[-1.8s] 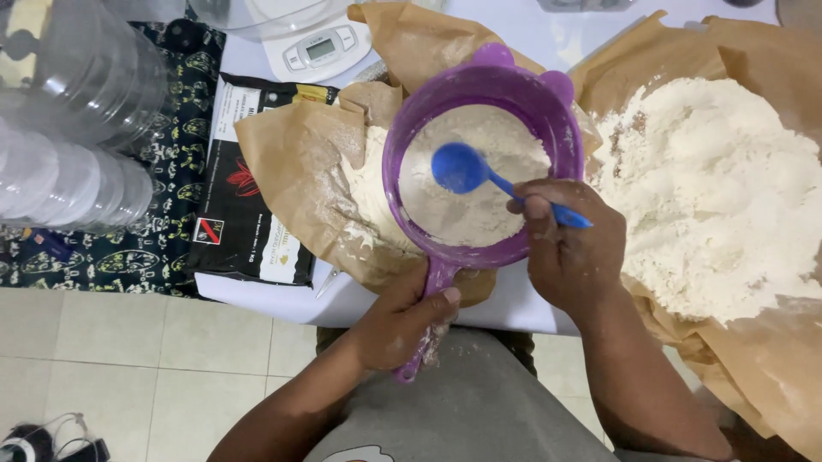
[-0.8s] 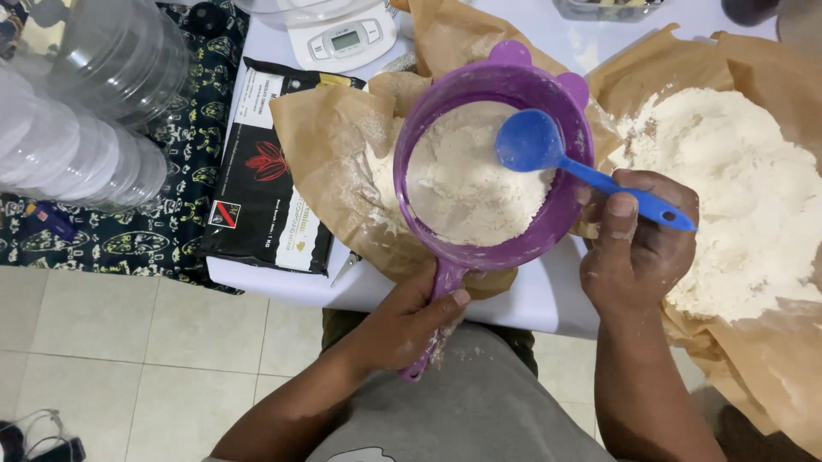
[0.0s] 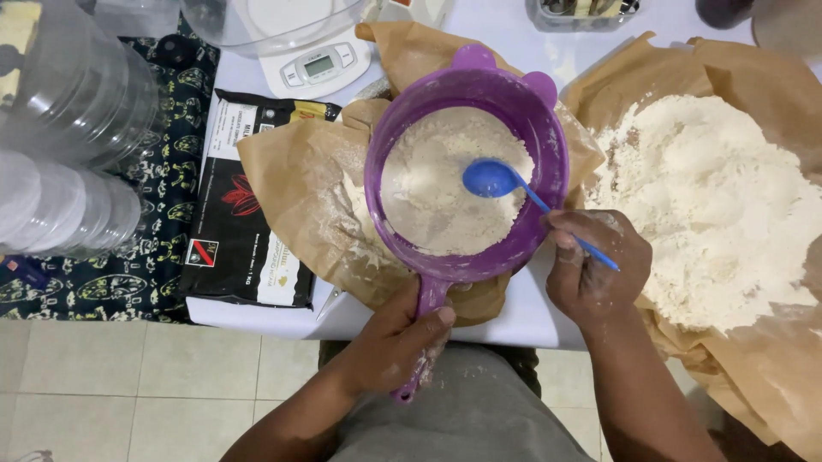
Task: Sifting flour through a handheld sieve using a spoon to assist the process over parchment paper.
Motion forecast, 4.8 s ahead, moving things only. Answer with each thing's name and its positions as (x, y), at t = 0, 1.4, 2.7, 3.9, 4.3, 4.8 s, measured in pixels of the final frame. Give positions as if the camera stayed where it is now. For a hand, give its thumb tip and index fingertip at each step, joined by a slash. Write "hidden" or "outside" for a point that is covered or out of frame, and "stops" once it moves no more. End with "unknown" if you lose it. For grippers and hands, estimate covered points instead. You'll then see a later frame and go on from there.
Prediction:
purple handheld sieve: (465, 177) (476, 180) (458, 181) (448, 164) (446, 171) (485, 180)
blue plastic spoon: (532, 198) (514, 201) (463, 151) (533, 136) (461, 208) (506, 141)
left hand: (451, 311)/(442, 319) (458, 305)/(454, 312) (456, 302)/(443, 312) (442, 277)/(442, 288) (442, 280)/(436, 296) (469, 295)/(484, 262)
right hand: (571, 234)/(558, 221) (561, 205)/(541, 201) (474, 124)/(484, 142) (576, 92)/(579, 120) (480, 177)/(469, 221) (529, 119)/(526, 132)

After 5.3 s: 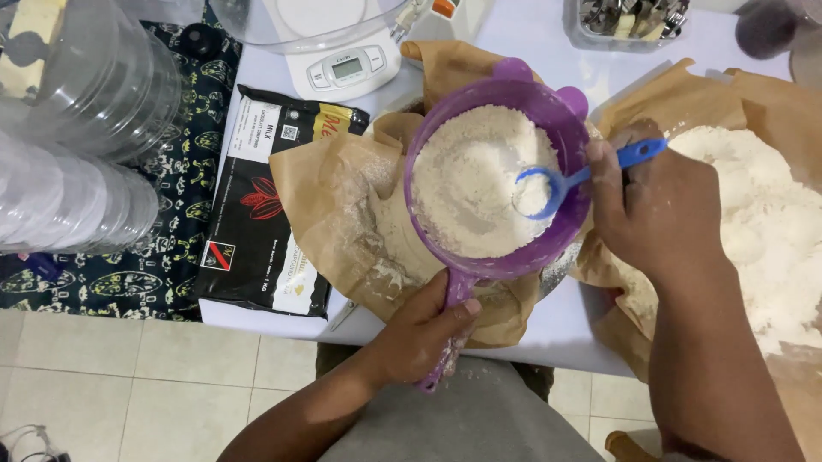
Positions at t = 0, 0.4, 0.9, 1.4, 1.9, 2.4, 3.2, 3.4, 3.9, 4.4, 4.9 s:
blue plastic spoon: (581, 176) (499, 169) (570, 156) (508, 238) (590, 189) (572, 190) (589, 201) (577, 198) (555, 188) (563, 166) (571, 183)
left hand: (475, 303)/(483, 296) (477, 305)/(490, 276) (477, 305)/(491, 290) (469, 286)/(485, 251) (474, 285)/(489, 252) (475, 292)/(488, 257) (469, 290)/(485, 258) (464, 283)/(482, 273) (463, 285)/(482, 278) (463, 294)/(475, 301) (475, 299)/(492, 270)
right hand: (599, 149)/(611, 157) (510, 176)/(500, 188) (591, 183)/(563, 174) (528, 255)/(511, 247) (617, 211)/(587, 211) (599, 198)/(575, 200) (625, 214)/(599, 212) (609, 206)/(579, 212) (566, 195)/(569, 198) (575, 187)/(560, 184) (598, 203)/(573, 198)

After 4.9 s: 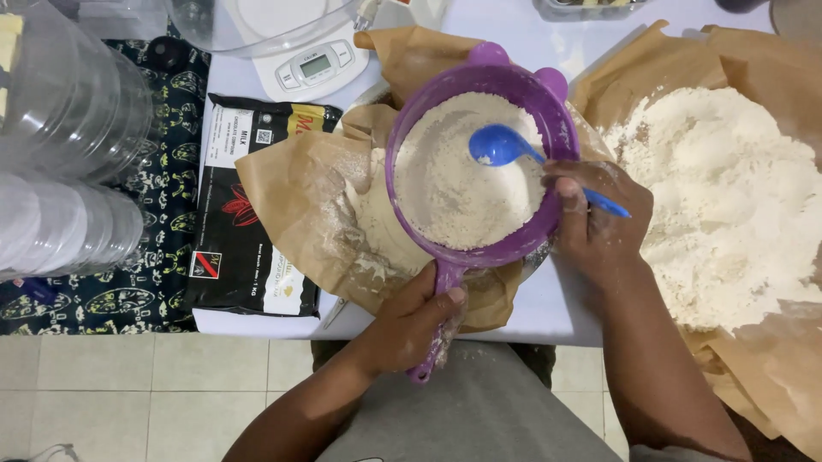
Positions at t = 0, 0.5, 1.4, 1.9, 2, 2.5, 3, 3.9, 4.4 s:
purple handheld sieve: (480, 167) (469, 156) (487, 167) (478, 163) (481, 163) (492, 167) (483, 170) (461, 145) (455, 142)
blue plastic spoon: (542, 162) (565, 204) (500, 209) (518, 216) (518, 197) (486, 193) (517, 163) (497, 233) (503, 238)
left hand: (458, 287)/(476, 257) (451, 272)/(451, 290) (457, 287)/(478, 280) (449, 276)/(470, 245) (451, 278)/(470, 243) (463, 282)/(480, 247) (463, 289)/(476, 281) (438, 273)/(462, 243) (432, 267)/(450, 232)
right hand: (569, 179)/(547, 177) (603, 222)/(578, 213) (528, 215)/(509, 215) (548, 211)/(525, 217) (546, 196)/(525, 211) (506, 204)/(503, 208) (536, 161)/(520, 169) (518, 256)/(500, 248) (518, 260)/(506, 254)

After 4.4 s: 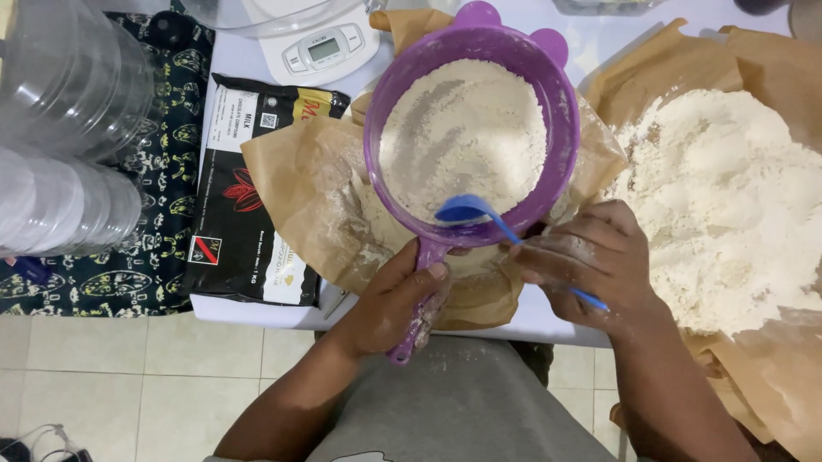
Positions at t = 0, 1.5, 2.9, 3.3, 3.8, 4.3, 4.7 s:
purple handheld sieve: (469, 139) (499, 174) (496, 174) (505, 175) (471, 153) (480, 162) (488, 160)
blue plastic spoon: (514, 239) (508, 207) (563, 142) (526, 143) (528, 181) (479, 215) (521, 168)
left hand: (440, 265)/(458, 230) (457, 291)/(481, 282) (468, 293)/(488, 280) (474, 301)/(491, 289) (451, 275)/(471, 260) (462, 280)/(474, 238) (471, 287)/(482, 272)
right hand: (528, 261)/(517, 255) (535, 200)/(510, 201) (576, 166)/(558, 163) (534, 181)/(524, 158) (548, 213)/(533, 201) (498, 242)/(481, 230) (526, 201)/(520, 180)

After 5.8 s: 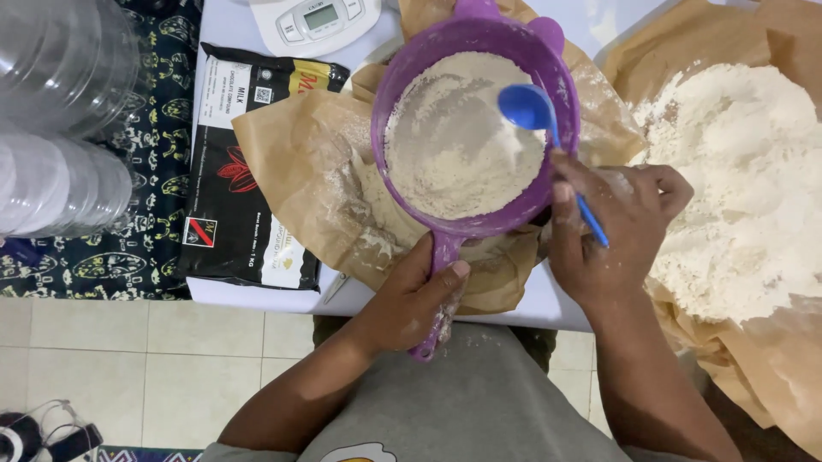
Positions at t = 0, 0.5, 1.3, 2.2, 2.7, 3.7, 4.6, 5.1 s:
purple handheld sieve: (473, 131) (486, 135) (482, 131) (484, 143) (485, 139) (492, 137) (501, 142) (495, 143)
blue plastic spoon: (556, 144) (497, 159) (555, 188) (502, 156) (505, 173) (578, 137) (582, 144) (578, 132)
left hand: (463, 265)/(481, 236) (470, 271)/(484, 254) (467, 261)/(481, 256) (473, 271)/(481, 278) (471, 272)/(487, 244) (473, 267)/(491, 241) (478, 272)/(494, 237) (474, 273)/(492, 234)
right hand: (565, 183)/(549, 158) (510, 186)/(489, 173) (560, 190)/(549, 198) (529, 127)/(498, 146) (577, 149)/(538, 163) (667, 132)/(629, 142) (662, 159)/(624, 151) (645, 185)/(621, 159)

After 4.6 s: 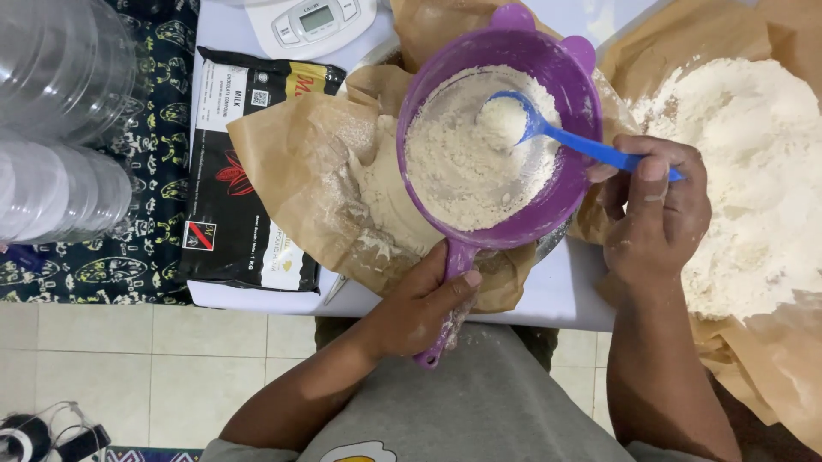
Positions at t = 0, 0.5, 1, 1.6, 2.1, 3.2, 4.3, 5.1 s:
purple handheld sieve: (497, 141) (491, 143) (495, 144) (473, 129) (479, 138) (481, 156) (489, 165) (493, 164)
blue plastic spoon: (578, 142) (575, 131) (566, 139) (573, 198) (567, 173) (537, 154) (526, 151) (548, 117)
left hand: (476, 273)/(491, 236) (471, 273)/(489, 234) (472, 276)/(489, 251) (451, 261)/(474, 228) (454, 273)/(475, 265) (460, 284)/(472, 282) (464, 283)/(461, 298) (465, 287)/(472, 295)
right hand: (658, 157)/(621, 149) (641, 183)/(618, 157) (600, 171)/(586, 140) (629, 215)/(598, 208) (610, 191)/(585, 191) (564, 146)/(548, 164) (549, 153)/(533, 154) (588, 104)/(563, 116)

